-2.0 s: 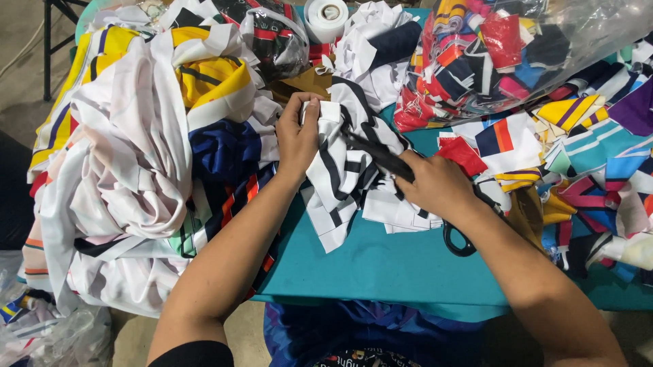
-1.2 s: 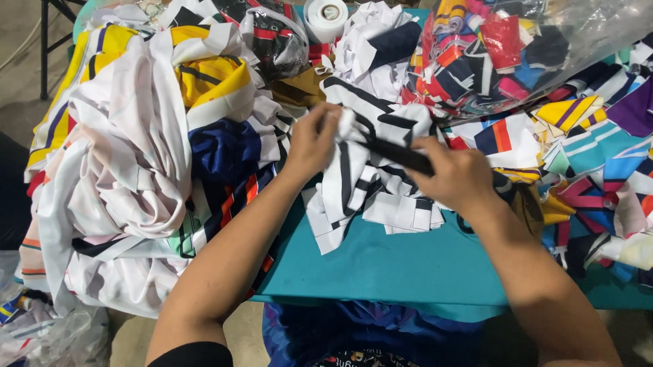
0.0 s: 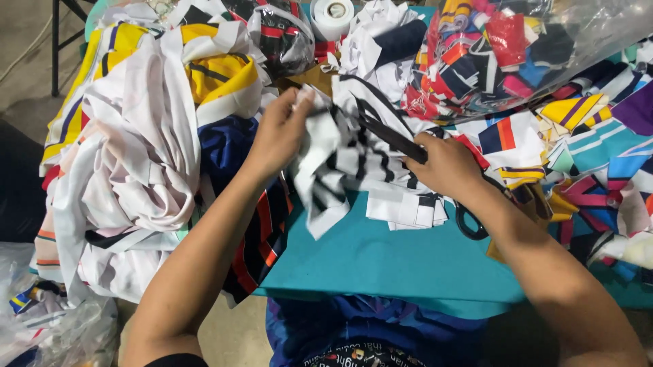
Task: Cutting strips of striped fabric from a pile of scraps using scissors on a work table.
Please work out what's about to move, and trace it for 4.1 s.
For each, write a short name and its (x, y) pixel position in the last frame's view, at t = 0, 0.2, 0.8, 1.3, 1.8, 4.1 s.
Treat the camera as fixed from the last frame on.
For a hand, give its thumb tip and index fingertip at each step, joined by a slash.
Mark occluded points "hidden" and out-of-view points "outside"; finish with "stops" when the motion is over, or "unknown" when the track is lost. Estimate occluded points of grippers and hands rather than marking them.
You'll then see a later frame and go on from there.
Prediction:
large black scissors: (420, 156) (466, 111) (418, 190) (533, 159) (452, 188) (394, 203)
white fabric with black stripes: (352, 151) (389, 144) (404, 146) (400, 160) (400, 153) (397, 173)
left hand: (317, 102)/(317, 117) (338, 138)/(324, 127) (320, 138)/(324, 101) (270, 143)/(255, 147) (342, 178)/(330, 186) (360, 178)/(373, 206)
right hand: (409, 161)/(414, 146) (449, 128)/(456, 114) (397, 199)/(410, 172) (503, 167)/(503, 171) (425, 192)/(431, 159) (474, 255)/(489, 243)

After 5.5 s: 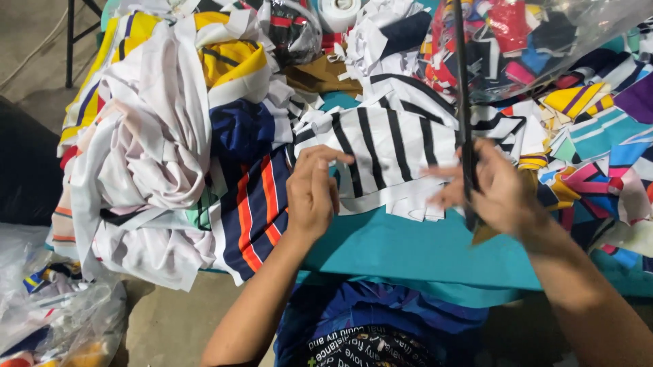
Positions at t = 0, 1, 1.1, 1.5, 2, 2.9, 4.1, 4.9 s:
large black scissors: (467, 138) (412, 71) (407, 66) (360, 53) (423, 113) (444, 118) (454, 152) (427, 109)
white fabric with black stripes: (398, 143) (398, 143) (398, 143) (398, 143) (398, 143) (398, 143) (414, 112) (419, 124)
left hand: (314, 163)/(351, 180) (442, 212)/(418, 168) (443, 215)/(413, 169) (490, 272)/(446, 225) (421, 260)/(382, 250) (382, 61)/(380, 49) (354, 124)/(357, 109) (386, 142)/(382, 138)
right hand: (448, 192)/(452, 156) (391, 96)/(396, 88) (386, 77)/(392, 82) (341, 80)/(346, 86) (418, 158)/(441, 136) (429, 171)/(451, 143) (458, 187)/(477, 156) (416, 155)/(440, 128)

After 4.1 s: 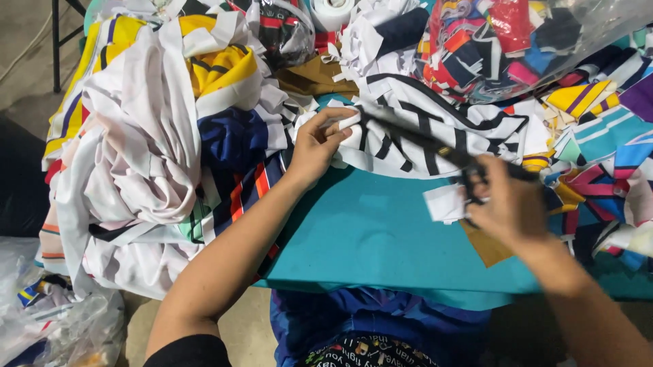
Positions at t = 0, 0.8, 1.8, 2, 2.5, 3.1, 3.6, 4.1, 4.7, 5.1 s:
large black scissors: (454, 156) (426, 113) (444, 102) (445, 102) (454, 111) (464, 98) (470, 109) (453, 100) (448, 100) (458, 114)
white fabric with black stripes: (413, 133) (417, 138) (426, 135) (437, 138) (426, 129) (410, 135) (423, 134) (420, 136) (419, 140) (404, 135)
left hand: (351, 131)/(353, 116) (385, 147)/(380, 143) (378, 148)/(402, 140) (376, 158)/(401, 151) (358, 125)/(370, 112) (373, 177)/(396, 173) (368, 149)/(392, 138) (380, 158)/(394, 145) (377, 161)/(391, 133) (375, 155)/(384, 115)
right hand: (459, 191)/(479, 159) (416, 160)/(440, 133) (427, 151)/(453, 126) (428, 151)/(456, 126) (430, 150)/(462, 126) (439, 143)/(466, 121) (437, 149)/(469, 127) (434, 150)/(461, 126) (430, 152)/(457, 127) (424, 161)/(451, 132)

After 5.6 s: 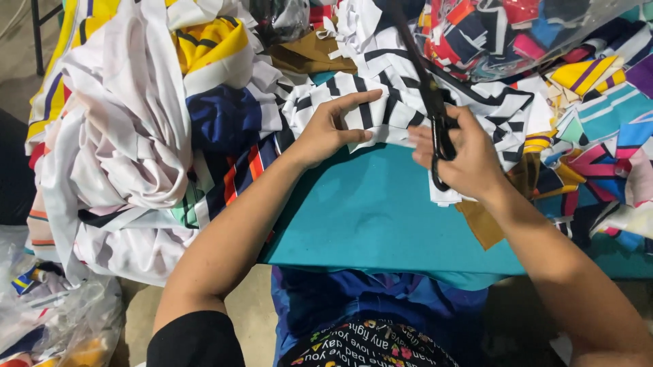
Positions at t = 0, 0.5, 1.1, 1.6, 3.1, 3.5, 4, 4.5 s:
large black scissors: (433, 92) (416, 84) (411, 173) (403, 195) (363, 161) stops
white fabric with black stripes: (403, 102) (399, 100) (420, 107) (423, 107) (417, 102) stops
left hand: (370, 136)/(380, 91) (369, 132)/(383, 115) (349, 104)/(351, 68) (358, 114)/(357, 74) (349, 117)/(341, 54) stops
right hand: (413, 155)/(429, 123) (441, 150)/(399, 115) (465, 223)/(406, 197) (455, 247)/(400, 211) (390, 217)/(364, 196) (388, 217)/(362, 196) (379, 219)/(360, 196) (371, 220)/(358, 196)

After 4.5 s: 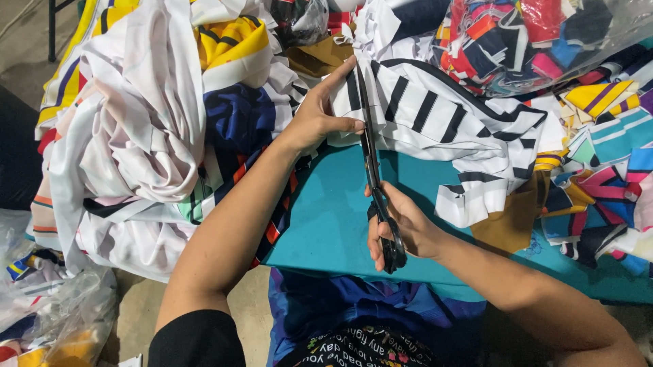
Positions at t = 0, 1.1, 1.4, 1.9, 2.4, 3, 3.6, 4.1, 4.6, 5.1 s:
left hand: (361, 127)/(356, 59) (360, 122)/(356, 58) (352, 94)/(354, 59) (352, 112)/(352, 58) (361, 129)/(355, 56) (365, 132)/(355, 56) (365, 133)/(354, 56) (362, 127)/(353, 56) (360, 111)/(351, 54) (365, 116)/(350, 55)
right hand: (379, 229)/(366, 204) (372, 228)/(363, 201) (373, 229)/(362, 201) (376, 230)/(364, 201) (392, 227)/(366, 197) (396, 223)/(369, 196) (377, 221)/(367, 195) stops

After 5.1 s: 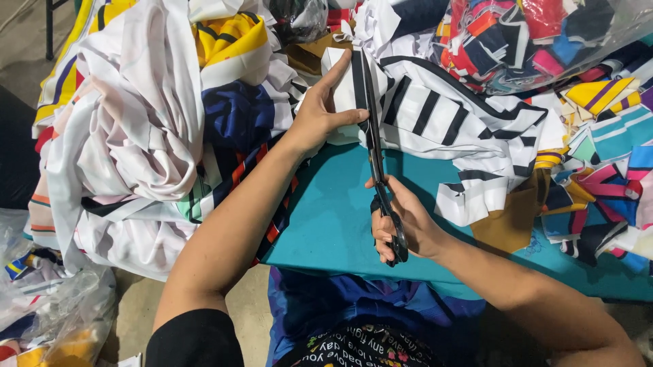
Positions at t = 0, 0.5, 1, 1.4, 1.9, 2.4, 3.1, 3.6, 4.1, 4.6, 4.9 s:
right hand: (375, 221)/(365, 193) (379, 222)/(365, 190) (398, 224)/(363, 183) (399, 222)/(365, 182) (395, 224)/(367, 188) (391, 227)/(368, 188) (390, 228)/(368, 190) (373, 224)/(364, 191) (377, 224)/(363, 189) stops

